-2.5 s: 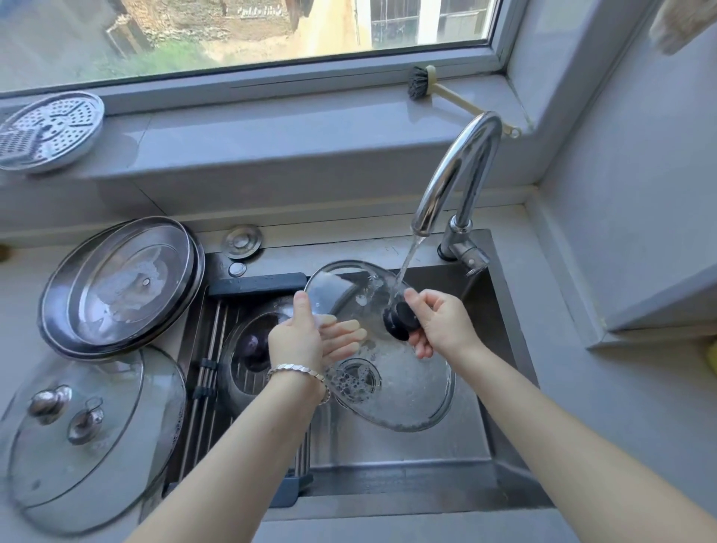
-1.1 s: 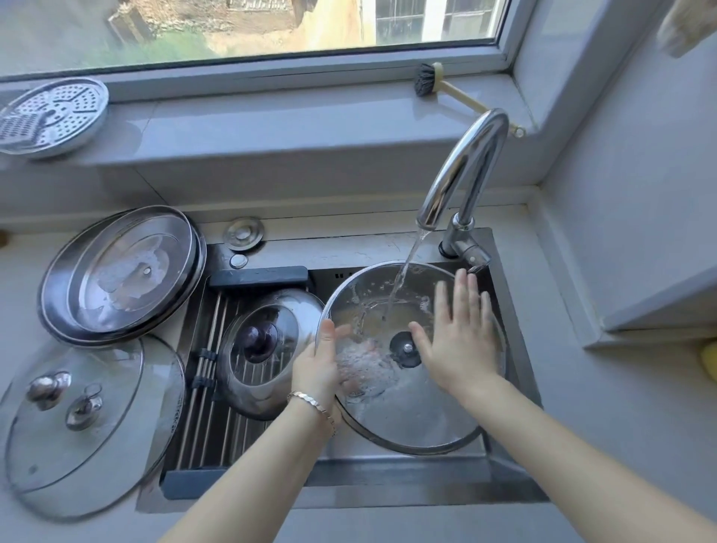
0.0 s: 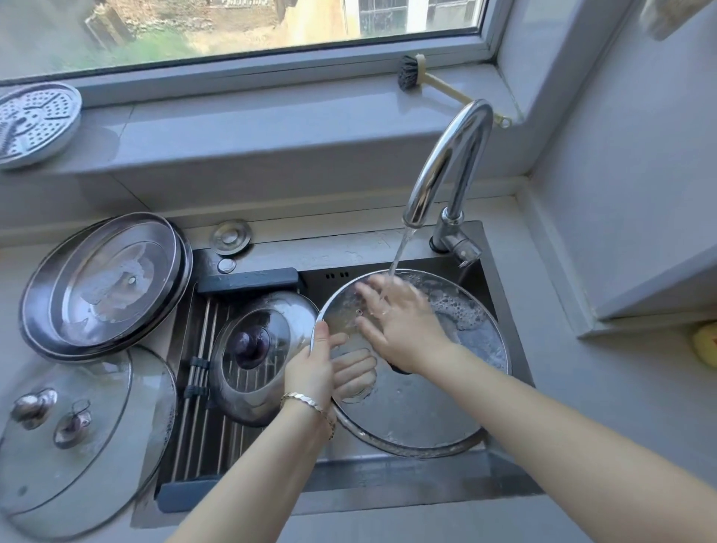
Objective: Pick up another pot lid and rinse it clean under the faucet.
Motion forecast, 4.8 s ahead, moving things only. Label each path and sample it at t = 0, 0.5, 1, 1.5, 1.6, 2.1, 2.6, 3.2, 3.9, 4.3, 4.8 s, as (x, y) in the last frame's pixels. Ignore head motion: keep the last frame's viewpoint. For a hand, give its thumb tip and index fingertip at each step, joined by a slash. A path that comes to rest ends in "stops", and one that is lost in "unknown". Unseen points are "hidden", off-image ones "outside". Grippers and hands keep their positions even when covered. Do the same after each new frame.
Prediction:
glass pot lid with black knob: (411, 362) (357, 339) (371, 344) (400, 353) (393, 344) (347, 270) (377, 268) (357, 291) (413, 333) (378, 318) (416, 359)
left hand: (325, 320)/(350, 335) (326, 292)/(336, 316) (320, 305)/(333, 315) (325, 308)/(343, 322) (323, 302)/(339, 315) (296, 249)/(309, 259) (312, 259)/(324, 265) (298, 266)/(313, 278) (334, 343)/(362, 360) (316, 306)/(324, 305) (450, 442)/(435, 365)
right hand: (357, 312)/(359, 278) (408, 334)/(408, 344) (367, 304)/(399, 284) (345, 308)/(344, 273) (368, 282)/(380, 247) (367, 372)/(355, 370) (386, 373)/(350, 363) (440, 348)/(410, 344) (456, 252)/(453, 274) (455, 297)/(444, 304) (474, 308)/(476, 329)

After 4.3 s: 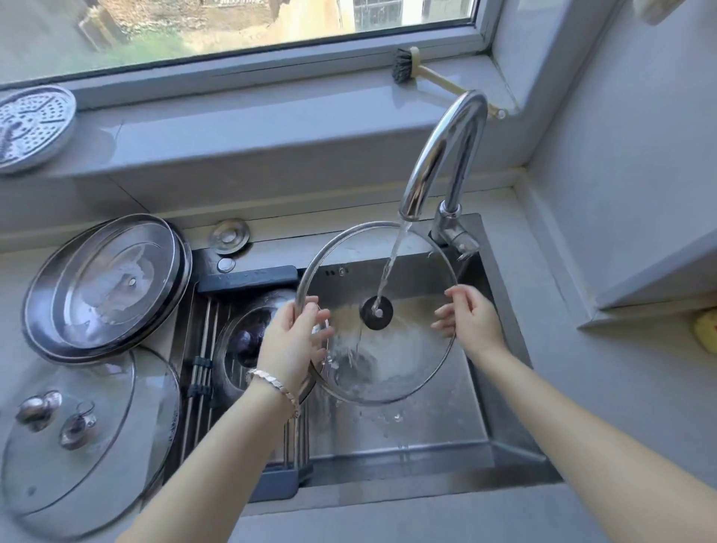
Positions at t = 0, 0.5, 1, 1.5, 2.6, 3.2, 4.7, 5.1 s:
glass pot lid with black knob: (378, 312) (417, 352) (376, 339) (392, 305) (396, 316) (364, 311) (351, 374) (280, 384)
left hand: (315, 302)/(323, 300) (450, 432)/(434, 357) (298, 316)/(339, 324) (308, 325)/(346, 329) (399, 270)/(388, 283) (366, 278)/(367, 285) (205, 428)/(210, 425) (162, 434)/(168, 429)
right hand: (454, 290)/(443, 297) (473, 300)/(475, 321) (441, 301)/(439, 316) (451, 242)/(444, 233) (457, 328)/(450, 323) (436, 270)/(444, 247) (301, 357)/(329, 358) (208, 391)/(232, 366)

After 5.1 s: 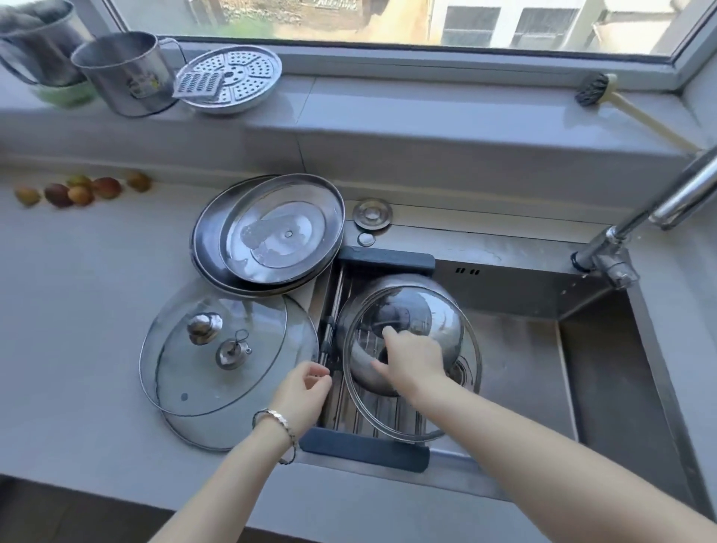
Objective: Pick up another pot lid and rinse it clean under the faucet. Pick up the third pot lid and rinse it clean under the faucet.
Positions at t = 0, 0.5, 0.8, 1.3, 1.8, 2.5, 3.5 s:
glass pot lid with black knob: (411, 363) (394, 368) stops
large glass pot lid with round steel knob: (213, 346) (213, 346) (209, 342) (185, 349) (132, 312) (483, 318) (523, 318)
small stainless steel plate: (283, 228) (283, 228) (283, 228) (283, 228) (312, 248) stops
left hand: (326, 377)/(331, 374) (302, 366)/(305, 365) (233, 366)/(259, 366) (208, 397)/(190, 395) (171, 392)/(135, 398) (405, 309)/(418, 321) (457, 267)/(496, 297)
right hand: (369, 349)/(387, 333) (372, 352)/(378, 348) (364, 341)/(363, 342) (376, 371)/(366, 376) (302, 320)/(307, 340) (600, 296)/(574, 311) (609, 275)/(600, 282)

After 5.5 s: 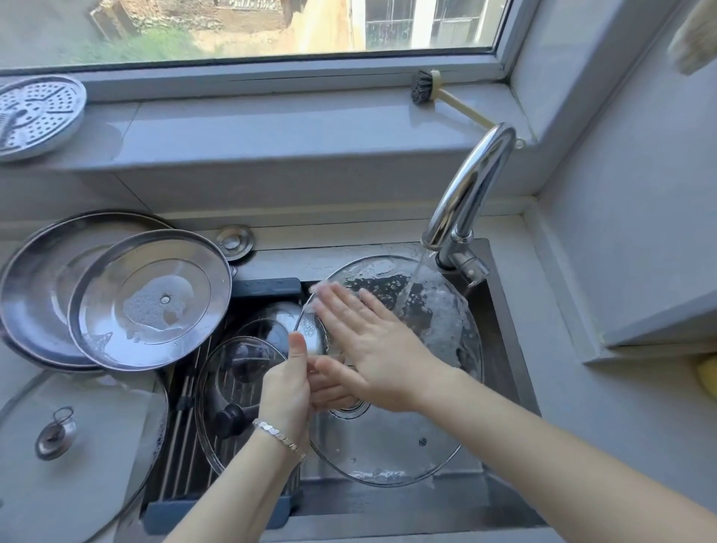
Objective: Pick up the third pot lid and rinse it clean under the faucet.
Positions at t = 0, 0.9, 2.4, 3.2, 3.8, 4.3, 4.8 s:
large glass pot lid with round steel knob: (389, 368) (397, 332) (383, 355) (368, 337) (365, 347) (378, 376) (414, 357)
left hand: (300, 329)/(335, 364) (301, 291)/(358, 326) (281, 321)/(332, 352) (272, 300)/(327, 330) (265, 314)/(320, 341) (318, 318)/(350, 351) (391, 339)/(410, 352)
right hand: (325, 344)/(325, 279) (338, 266)/(361, 228) (401, 271)/(406, 242) (367, 314)/(387, 300) (392, 290)/(400, 325) (402, 323)/(407, 341) (444, 387)/(411, 345)

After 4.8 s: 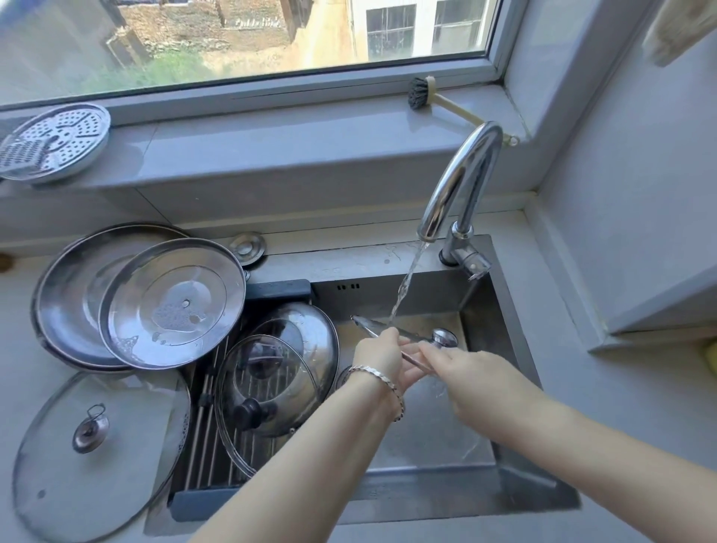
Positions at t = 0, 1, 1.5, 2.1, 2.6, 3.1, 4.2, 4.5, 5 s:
large glass pot lid with round steel knob: (417, 345) (417, 355) (439, 346) (401, 320) (378, 319) (446, 385) (381, 367) (392, 355) (429, 325)
left hand: (395, 329)/(413, 341) (314, 327)/(358, 331) (330, 316)/(371, 316) (303, 309)/(343, 310) (289, 317)/(328, 317) (344, 345)/(382, 355) (317, 314)/(339, 331) (304, 332)/(337, 348) (333, 298)/(366, 322)
right hand: (446, 372)/(414, 334) (426, 324)/(461, 285) (347, 347)/(354, 294) (382, 421)/(354, 380) (416, 369)/(435, 312) (377, 335)/(394, 291) (450, 347)/(447, 365) (468, 314)/(456, 320) (473, 247)/(474, 226)

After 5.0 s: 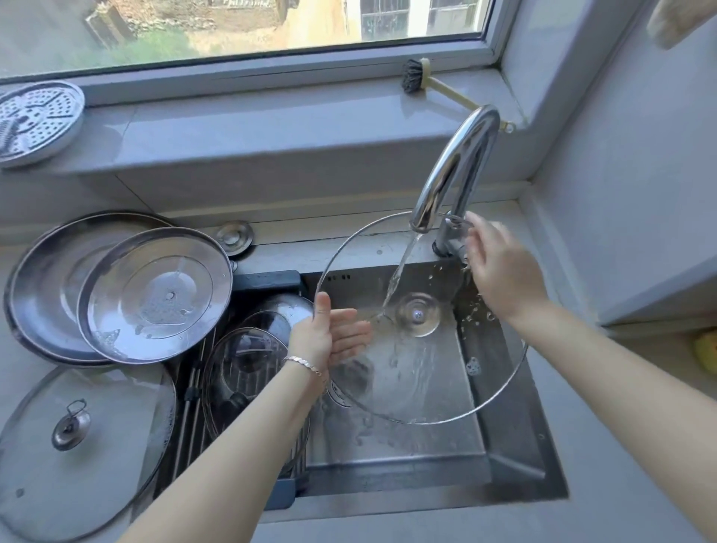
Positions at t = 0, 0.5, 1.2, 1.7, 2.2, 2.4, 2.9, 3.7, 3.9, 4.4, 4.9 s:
large glass pot lid with round steel knob: (421, 318) (354, 261) (390, 358) (419, 302) (402, 357) (423, 365) (405, 343) (441, 314) (405, 304) (354, 335) (415, 318)
left hand: (322, 290)/(357, 315) (253, 277)/(301, 291) (330, 343)/(344, 362) (332, 329)/(362, 349) (382, 434)/(347, 314) (393, 414)/(384, 346) (374, 362)/(386, 378) (335, 327)/(367, 343) (295, 302)/(331, 329) (310, 273)/(313, 302) (411, 269)/(408, 289)
right hand: (467, 237)/(469, 216) (391, 317)/(424, 269) (457, 345)/(445, 351) (495, 247)/(488, 256) (469, 331)/(461, 343) (486, 333)/(482, 343) (485, 298)/(458, 324) (516, 244)/(506, 278) (507, 256)/(479, 291) (417, 321)/(411, 330) (463, 292)/(464, 283)

